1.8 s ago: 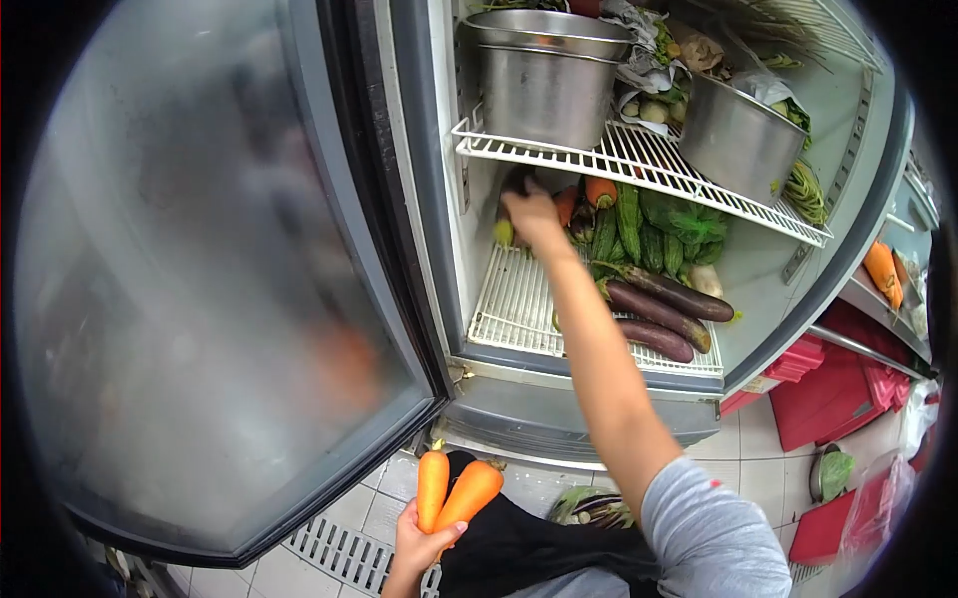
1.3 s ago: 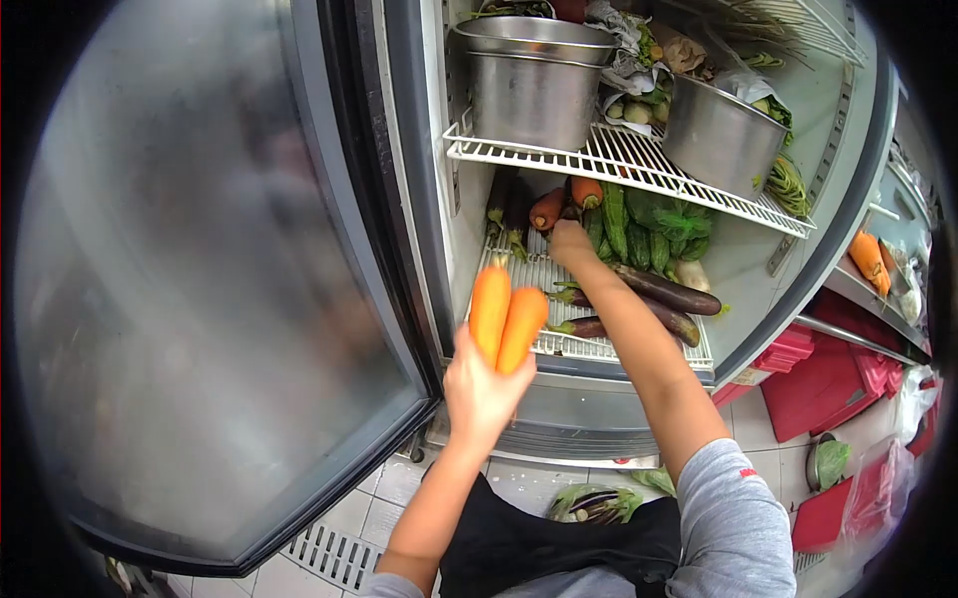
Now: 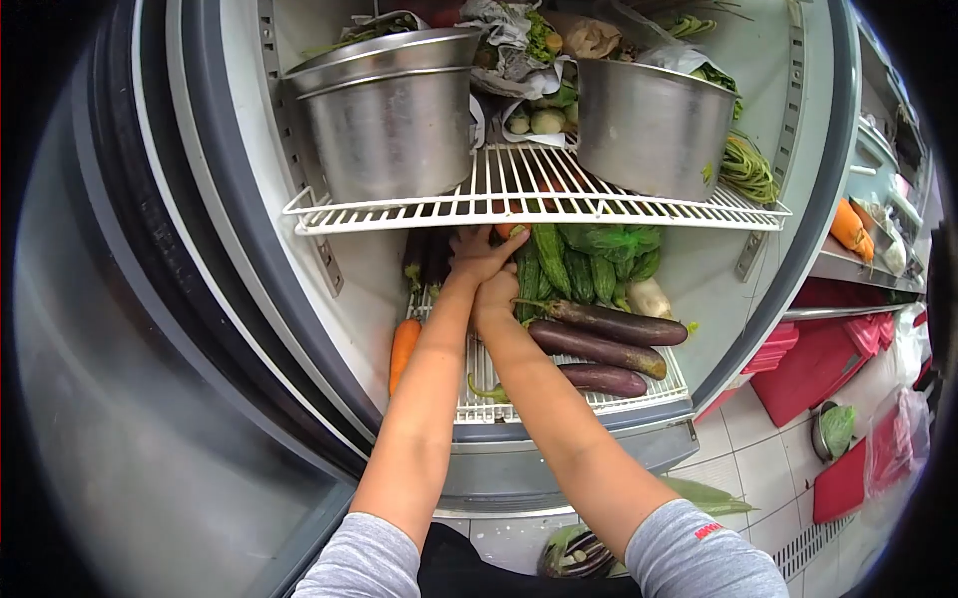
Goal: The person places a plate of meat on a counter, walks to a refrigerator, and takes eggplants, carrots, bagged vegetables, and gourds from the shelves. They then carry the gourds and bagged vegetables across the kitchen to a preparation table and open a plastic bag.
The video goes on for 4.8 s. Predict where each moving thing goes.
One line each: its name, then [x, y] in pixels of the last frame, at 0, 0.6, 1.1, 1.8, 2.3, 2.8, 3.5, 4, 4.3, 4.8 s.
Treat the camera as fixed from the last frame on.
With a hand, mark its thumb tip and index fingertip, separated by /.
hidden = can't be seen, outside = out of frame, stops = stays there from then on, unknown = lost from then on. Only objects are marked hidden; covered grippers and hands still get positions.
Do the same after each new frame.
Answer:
pair of long-stemmed eggplants: hidden hidden [473, 260] [474, 312] [637, 247] [611, 289] stops
handful of purple eggplants: [581, 553] [581, 553] [581, 553] [581, 553] [581, 553] [581, 553] [590, 539] [596, 544] [592, 535] [605, 545]
left hand: [527, 242]/[490, 209] [532, 235]/[519, 215] [526, 230]/[507, 226] [508, 239]/[495, 210] [494, 237]/[476, 217] [494, 241]/[484, 245] [477, 227]/[475, 233] [465, 227]/[462, 226] [472, 229]/[470, 240] [465, 226]/[463, 230]
right hand: [471, 276]/[482, 257] [479, 296]/[483, 294] [468, 278]/[473, 278] [510, 331]/[516, 344] [714, 266]/[703, 280] [688, 306]/[700, 303] [591, 558]/[588, 556] [585, 550]/[582, 547] [573, 543]/[568, 540] [601, 558]/[593, 544]

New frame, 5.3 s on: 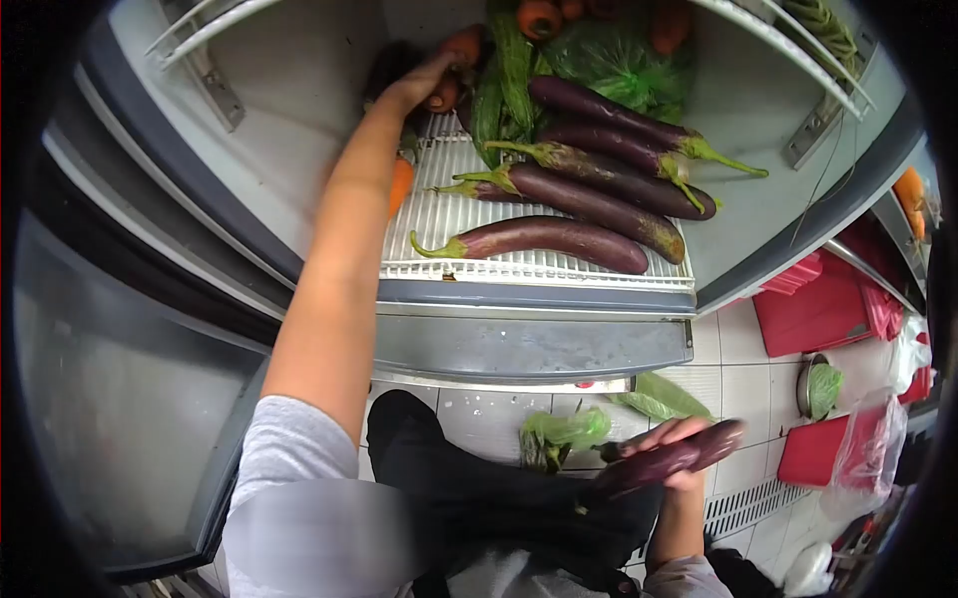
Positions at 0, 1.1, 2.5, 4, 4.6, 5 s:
large thick carrot: [442, 93] [434, 89] hidden [382, 199] [385, 192] [353, 215]
handful of purple eggplants: [663, 462] [396, 39] hidden [428, 78] [428, 78] hidden
left hand: [459, 59]/[465, 65] [426, 57]/[384, 32] [439, 80]/[466, 50] [368, 240]/[346, 153] [398, 230]/[378, 162] [550, 450]/[557, 440]
right hand: [665, 483]/[667, 438] [759, 259]/[823, 294] [708, 284]/[761, 289] [710, 285]/[763, 289] [706, 282]/[762, 288] [716, 359]/[752, 356]

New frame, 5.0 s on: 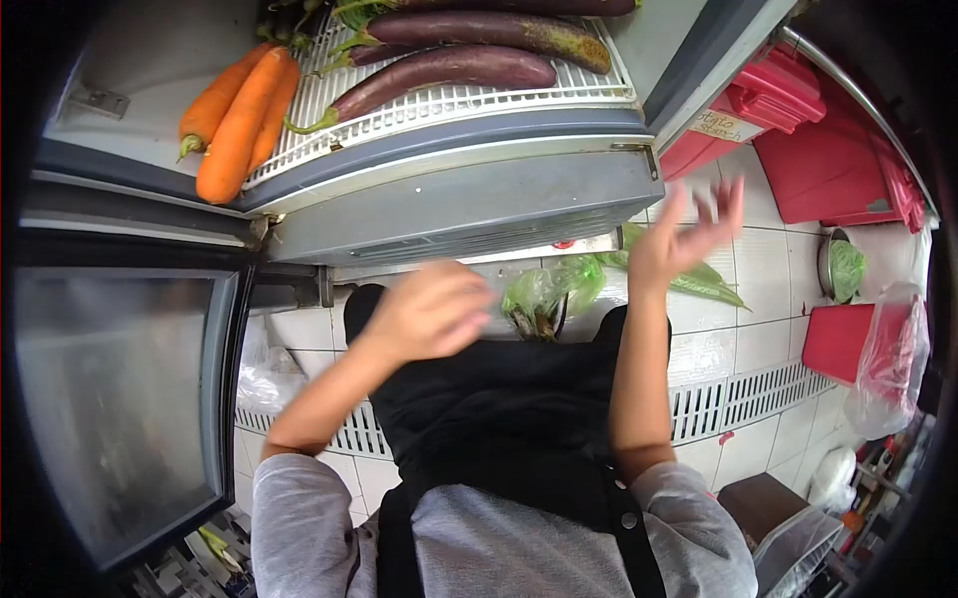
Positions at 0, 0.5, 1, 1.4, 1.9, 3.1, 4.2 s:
green plastic bag: [552, 292] [551, 299] [541, 303] [549, 294] [547, 300] [510, 297] [457, 269]
left hand: [479, 314]/[482, 301] [519, 340]/[524, 324] [520, 317]/[496, 318] [524, 313]/[536, 320] [514, 298]/[532, 306] [505, 320]/[487, 297] [458, 312]/[463, 297]
right hand: [681, 185]/[734, 183] [546, 319]/[564, 326] [553, 319]/[565, 322] [544, 331]/[545, 331] [564, 292]/[555, 299] [550, 330]/[551, 338] [532, 356]/[525, 306]

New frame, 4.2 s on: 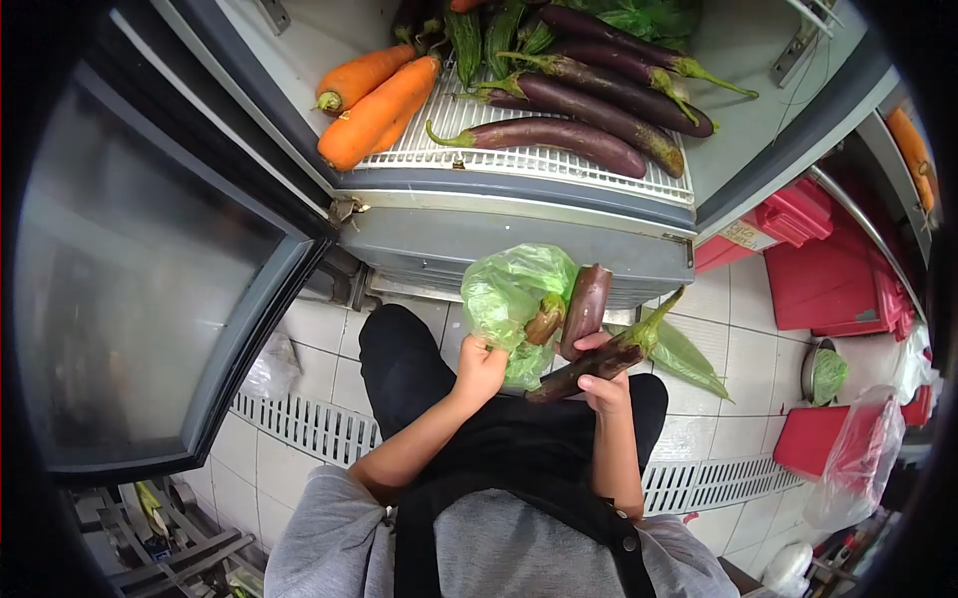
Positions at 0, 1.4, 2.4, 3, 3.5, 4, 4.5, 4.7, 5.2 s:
large thick carrot: [379, 112] [379, 112] [379, 112] [379, 112] [379, 112] [379, 112] [379, 112] [379, 112] [399, 126]
green plastic bag: [518, 303] [339, 171] [460, 185] [448, 182] [451, 131] [553, 142] [471, 109] [467, 145] [627, 135]
whole and cut eggplant bunch: [590, 344] [564, 136] [432, 13] stops
short eggplant piece with stem: [545, 318] [327, 189] [421, 171] [409, 162] [462, 61] outside [388, 6] outside hidden
left hand: [511, 340]/[518, 329] [355, 203]/[334, 173] [449, 192]/[442, 150] [440, 190]/[427, 141] [417, 171]/[403, 143] [418, 186]/[413, 159] [421, 171]/[413, 159] [416, 184]/[410, 155] [418, 157]/[404, 140]
right hand: [578, 384]/[579, 343] [568, 218]/[557, 144] outside outside [439, 172]/[412, 148] outside outside [374, 98]/[387, 28] [724, 154]/[721, 161]

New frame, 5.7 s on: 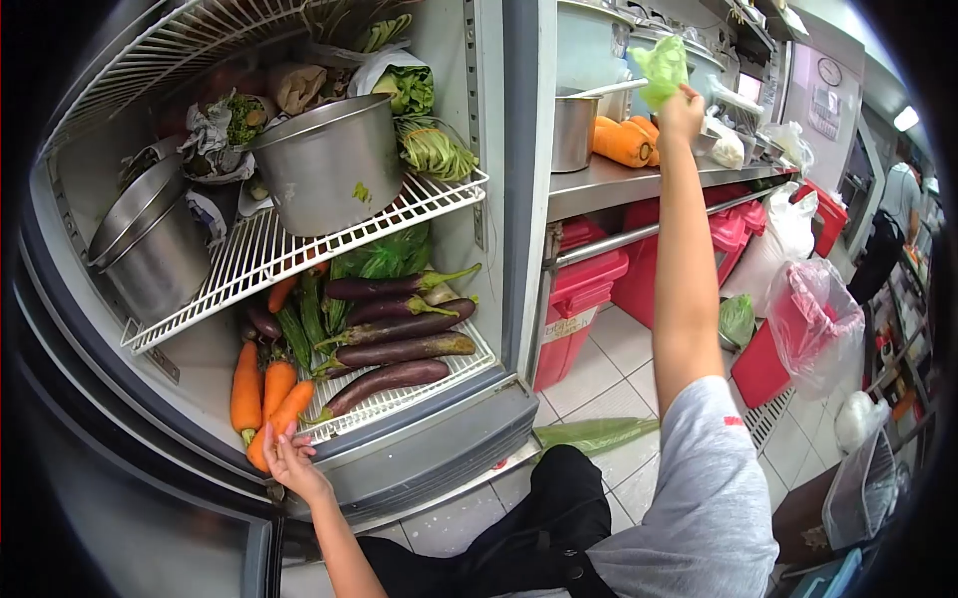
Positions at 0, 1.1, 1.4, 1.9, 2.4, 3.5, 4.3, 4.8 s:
large thick carrot: [280, 425] [278, 423] [279, 426] [277, 426] [293, 415] [292, 389] stops
small slim carrot: [281, 292] [281, 292] [281, 292] [281, 292] [281, 292] [281, 292] [281, 292] [300, 243]
green plastic bag: [660, 69] [655, 101] stops
left hand: [278, 437]/[267, 423] [283, 430]/[270, 419] [282, 432]/[271, 418] [284, 434]/[274, 420] [290, 442]/[270, 433] [276, 352]/[268, 363] [295, 289]/[271, 280] [312, 234]/[301, 223]
right hand: [685, 86]/[681, 85] [662, 85]/[656, 62] [672, 75]/[664, 53] [664, 72]/[661, 60] [663, 258]/[678, 249] [437, 390]/[434, 372] [442, 385]/[442, 372] unknown

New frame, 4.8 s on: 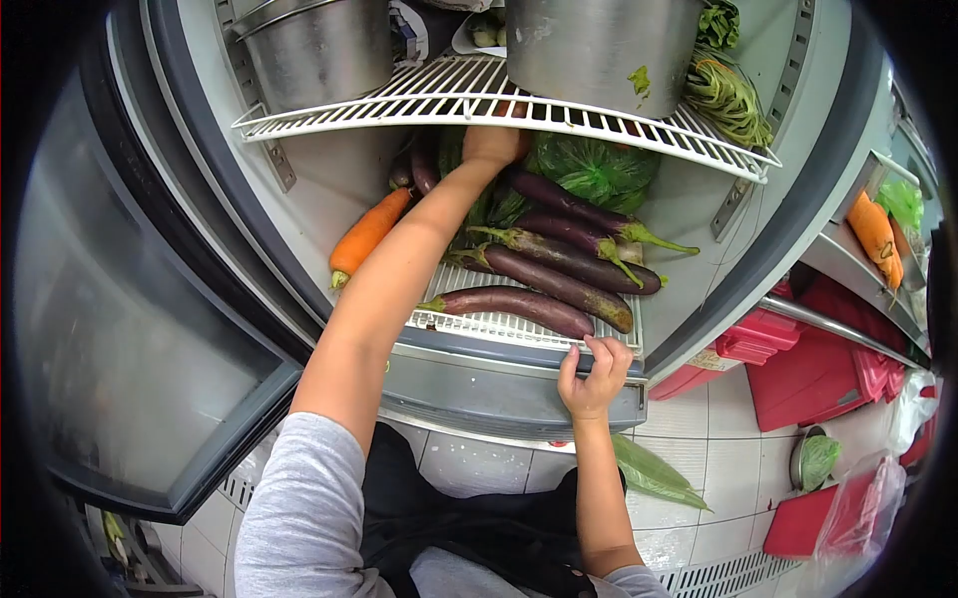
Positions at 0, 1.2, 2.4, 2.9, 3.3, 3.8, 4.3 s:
pair of long-stemmed eggplants: [567, 214] [567, 214] [513, 221] [395, 174] [430, 170] [441, 172] hidden
left hand: [524, 114]/[516, 98] [429, 199]/[449, 157] [474, 272]/[494, 177] [405, 168]/[379, 161] [418, 134]/[416, 116] [434, 114]/[428, 100] [445, 121]/[444, 102]

